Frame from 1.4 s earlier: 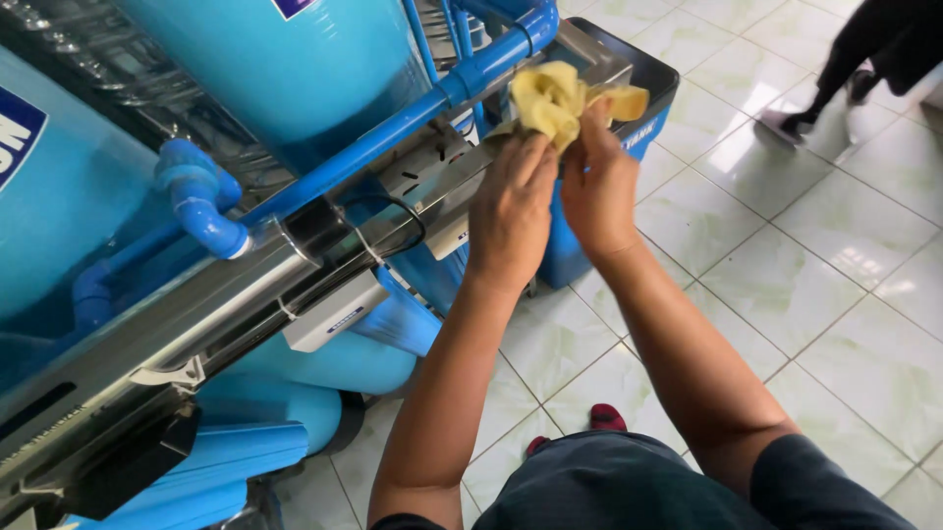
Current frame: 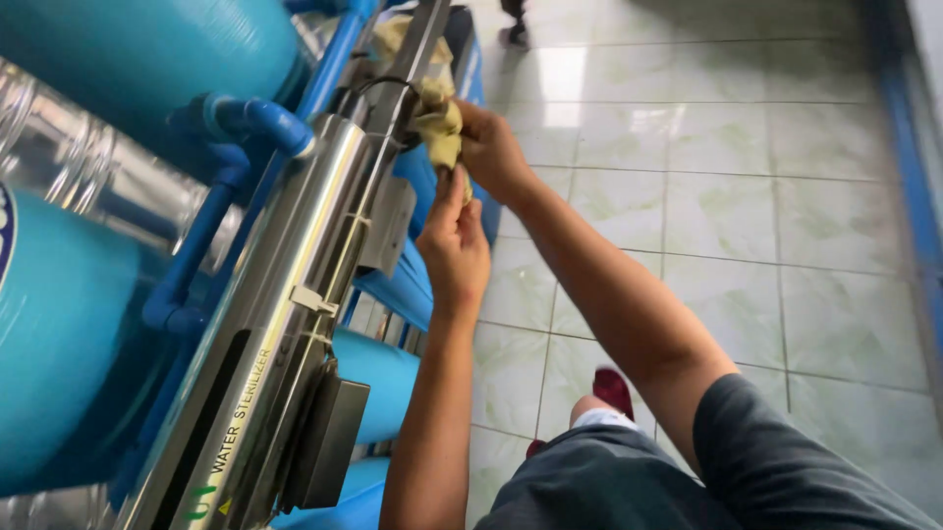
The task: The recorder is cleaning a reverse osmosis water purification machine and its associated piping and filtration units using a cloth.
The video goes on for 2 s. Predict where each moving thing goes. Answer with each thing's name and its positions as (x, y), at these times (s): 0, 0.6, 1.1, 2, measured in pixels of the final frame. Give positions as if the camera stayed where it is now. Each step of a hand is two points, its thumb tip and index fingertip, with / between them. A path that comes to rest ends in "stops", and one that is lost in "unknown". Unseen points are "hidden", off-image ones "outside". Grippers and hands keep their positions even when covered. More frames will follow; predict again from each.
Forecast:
crumpled yellow cloth: (439, 127) (544, 143) (599, 162) (567, 209)
left hand: (476, 202)/(459, 167) (569, 205)/(559, 164) (614, 216)/(607, 176) (578, 261)/(568, 224)
right hand: (438, 141)/(427, 115) (565, 156)/(563, 117) (609, 181)/(609, 145) (580, 233)/(569, 204)

